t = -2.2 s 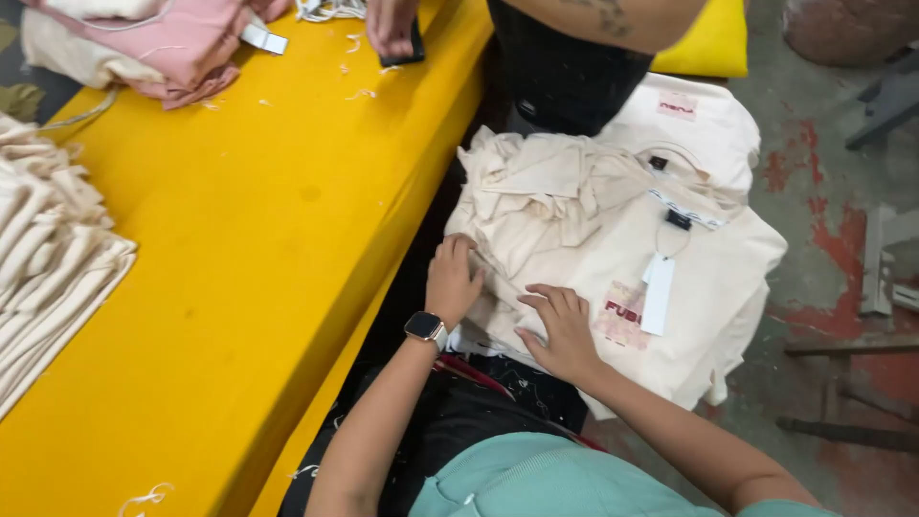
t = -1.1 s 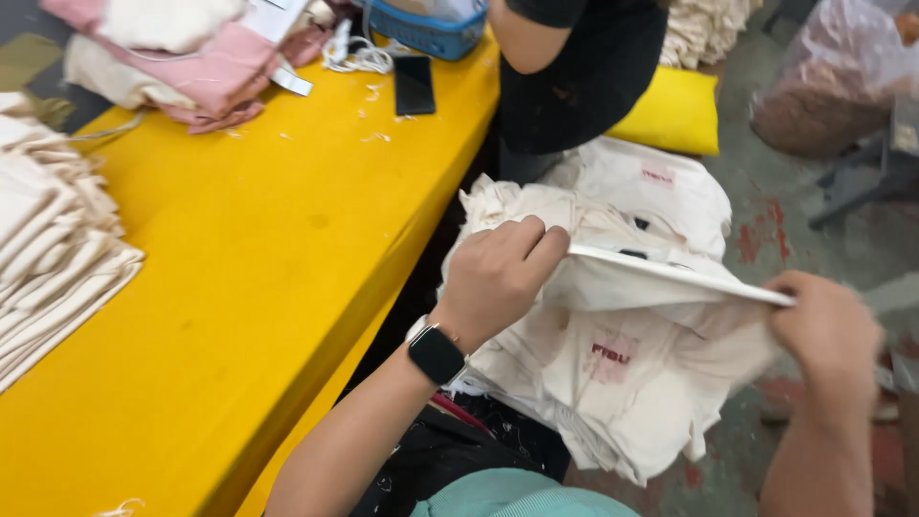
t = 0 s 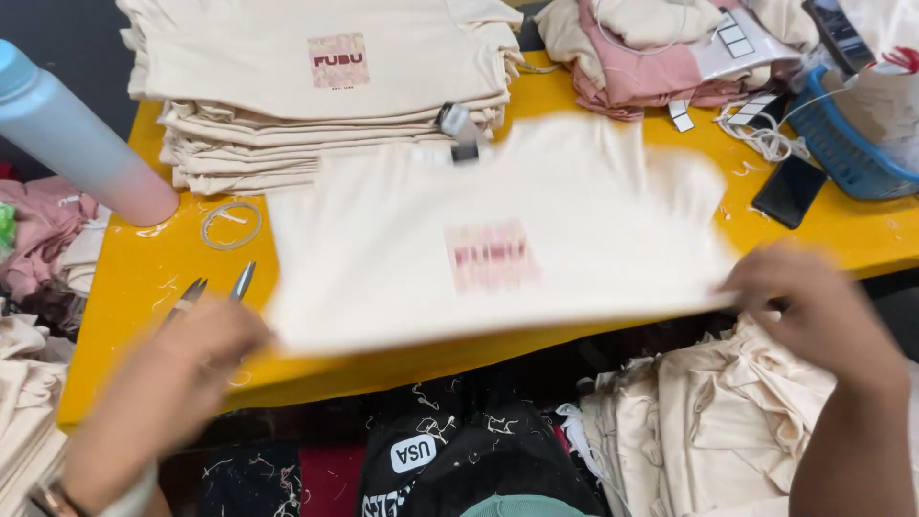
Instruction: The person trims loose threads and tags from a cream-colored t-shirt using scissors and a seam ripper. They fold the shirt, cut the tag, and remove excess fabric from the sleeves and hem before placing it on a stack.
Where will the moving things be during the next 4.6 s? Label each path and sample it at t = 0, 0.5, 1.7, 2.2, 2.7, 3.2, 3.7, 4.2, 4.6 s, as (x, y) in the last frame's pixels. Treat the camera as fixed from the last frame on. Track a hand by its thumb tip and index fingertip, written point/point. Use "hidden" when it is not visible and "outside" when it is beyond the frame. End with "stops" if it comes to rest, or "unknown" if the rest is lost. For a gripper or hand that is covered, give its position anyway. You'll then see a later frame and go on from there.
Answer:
cream FUBU t-shirt: (495, 237) (485, 303) (495, 280) (490, 277) (491, 275) (495, 277) (487, 282) (502, 281) (505, 273)
black thread snips: (187, 299) (187, 299) (187, 299) (187, 299) (187, 299) (187, 299) (187, 299) (286, 258) (415, 273)
left hand: (243, 352)/(266, 355) (372, 288)/(373, 276) (363, 247)/(373, 238) (354, 257)/(354, 242) (395, 270)/(395, 263) (416, 258)/(419, 259) (279, 257)/(277, 264) (292, 264)/(281, 255) (424, 283)/(415, 264)
right hand: (744, 304)/(729, 311) (640, 255)/(660, 233) (420, 268)/(428, 201) (431, 272)/(444, 203) (429, 280)/(446, 212) (432, 296)/(450, 225) (451, 306)/(454, 263) (444, 289)/(450, 257) (448, 292)/(456, 257)

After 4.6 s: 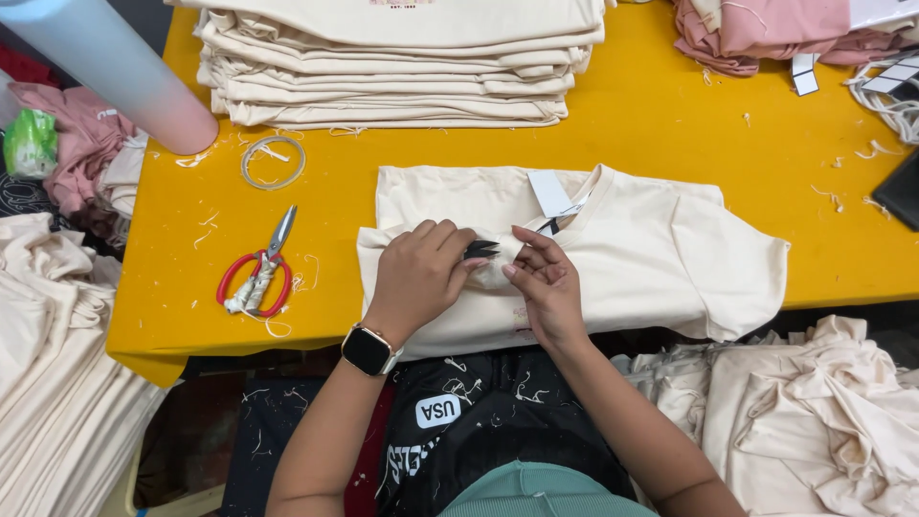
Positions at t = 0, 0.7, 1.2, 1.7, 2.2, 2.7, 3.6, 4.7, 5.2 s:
cream FUBU t-shirt: (574, 258) (570, 262) (566, 255) (540, 265) (545, 269) (556, 273) (553, 267) (542, 261) (557, 263)
black thread snips: (474, 250) (423, 237) (385, 238) (383, 186) (426, 285) (467, 320) (426, 269) (431, 273) (478, 269)
left hand: (483, 261)/(474, 237) (436, 257)/(420, 239) (407, 241)/(390, 237) (397, 194)/(379, 184) (430, 302)/(429, 275) (460, 326)/(468, 311) (445, 276)/(440, 244) (449, 269)/(435, 249) (489, 275)/(473, 250)
right hand: (504, 270)/(517, 230) (514, 276)/(524, 233) (518, 277)/(532, 234) (618, 190)/(618, 161) (660, 297)/(656, 282) (668, 333)/(683, 329) (671, 256)/(668, 245) (682, 255)/(667, 252) (639, 293)/(656, 257)

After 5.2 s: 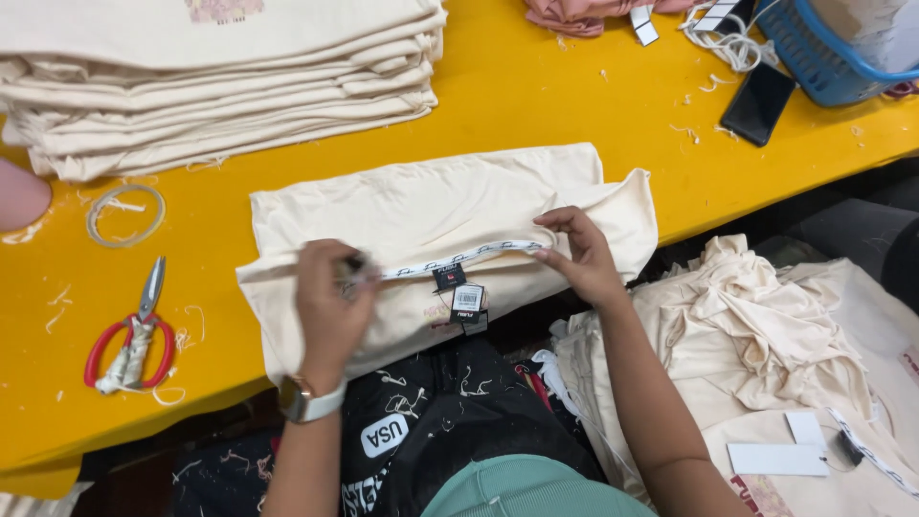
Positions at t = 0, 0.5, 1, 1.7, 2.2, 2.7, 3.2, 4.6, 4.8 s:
cream FUBU t-shirt: (445, 244) (434, 246) (441, 254) (445, 253) (442, 255) (437, 254) (485, 240) (444, 250) (435, 250)
black thread snips: (353, 269) (567, 335) (442, 190) (451, 168) (269, 198) (196, 262) stops
left hand: (379, 272)/(353, 251) (558, 299)/(563, 295) (470, 187)/(440, 189) (475, 163)/(445, 167) (276, 215)/(256, 206) (469, 196)/(479, 171) (419, 140)/(418, 111) (432, 259)/(416, 216) (404, 271)/(407, 247)
right hand: (532, 254)/(539, 216) (563, 202)/(559, 198) (546, 250)/(524, 241) (515, 266)/(522, 267) (627, 232)/(631, 227) (526, 226)/(523, 200) (763, 196)/(769, 199) (525, 234)/(507, 208) (534, 252)/(527, 231)

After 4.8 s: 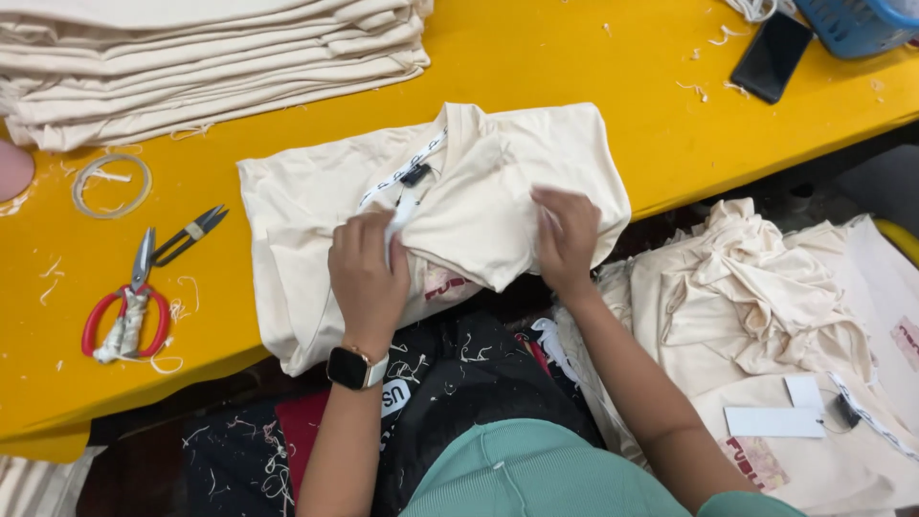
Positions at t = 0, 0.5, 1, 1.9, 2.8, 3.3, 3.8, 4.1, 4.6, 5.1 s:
red-handled scissors: (134, 302) (134, 302) (134, 302) (134, 302) (134, 302) (134, 302) (91, 270) (408, 298) (463, 287) (469, 286)
left hand: (399, 244)/(401, 219) (475, 254)/(473, 223) (487, 266)/(495, 248) (387, 243)/(389, 198) (407, 273)/(433, 251) (192, 301)/(178, 278) (126, 306)/(88, 290) (408, 329)/(419, 308) (455, 326)/(450, 304) (466, 327)/(462, 304)
right hand: (533, 224)/(526, 202) (543, 264)/(556, 280) (536, 281)/(549, 293) (611, 225)/(590, 207) (638, 208)/(609, 265) (549, 215)/(564, 127) (473, 235)/(497, 186) (503, 239)/(510, 210) (502, 252)/(523, 202) (499, 254)/(522, 204)

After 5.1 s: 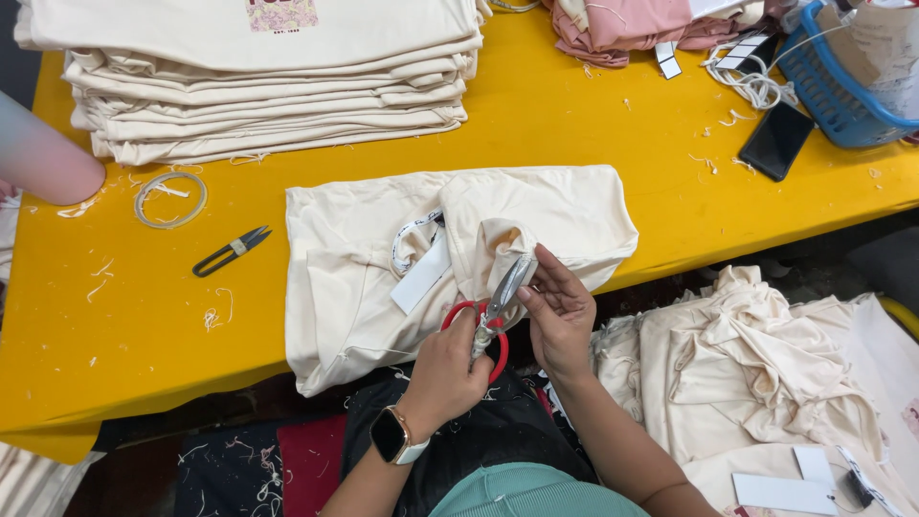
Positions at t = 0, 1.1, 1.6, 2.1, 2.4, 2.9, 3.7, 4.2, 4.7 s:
cream FUBU t-shirt: (452, 258) (452, 258) (452, 262) (451, 263) (448, 263) (452, 265) (468, 272) (450, 264) (457, 270)
red-handled scissors: (488, 319) (482, 311) (482, 314) (481, 313) (438, 309) (177, 276) (152, 311) stops
left hand: (482, 357)/(480, 335) (476, 347)/(478, 322) (480, 352)/(477, 323) (477, 350)/(478, 322) (446, 346)/(435, 302) (177, 290)/(162, 286) (337, 221)/(327, 214) (268, 204)/(261, 195) (340, 232)/(344, 220)
right hand: (519, 291)/(544, 246) (507, 293)/(532, 244) (509, 296)/(531, 244) (503, 295)/(527, 247) (503, 292)/(526, 243) (536, 246)/(523, 235) (556, 196)/(552, 169) (561, 125)/(561, 122) (532, 137)/(533, 136)

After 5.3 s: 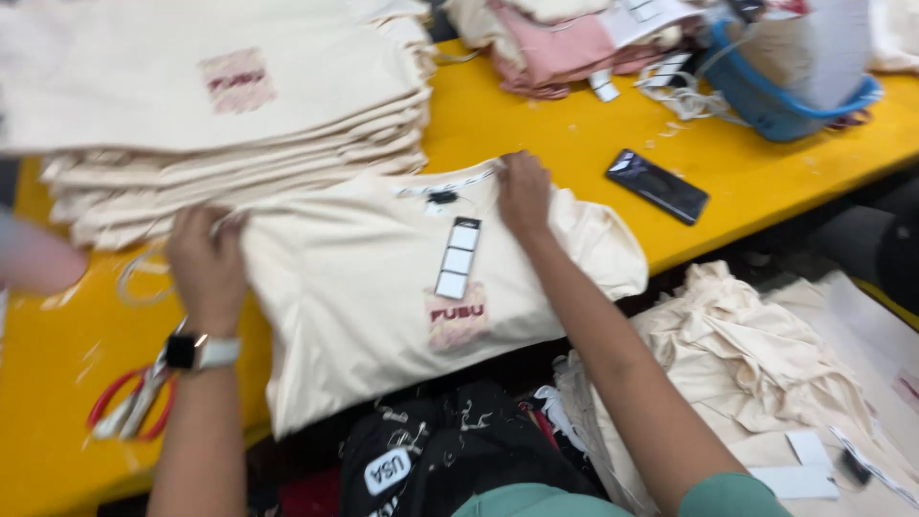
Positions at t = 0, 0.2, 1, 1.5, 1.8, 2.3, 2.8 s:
cream FUBU t-shirt: (431, 287) (429, 288) (429, 307) (427, 310) (424, 305) (429, 297) (434, 295)
left hand: (237, 215)/(232, 219) (234, 217)/(223, 216) (282, 279)/(264, 283) (256, 268)/(252, 273) (256, 264)/(251, 269) (343, 283)/(338, 270) (282, 296)/(249, 238)
right hand: (502, 169)/(503, 162) (492, 175)/(497, 167) (384, 235)/(370, 195) stops

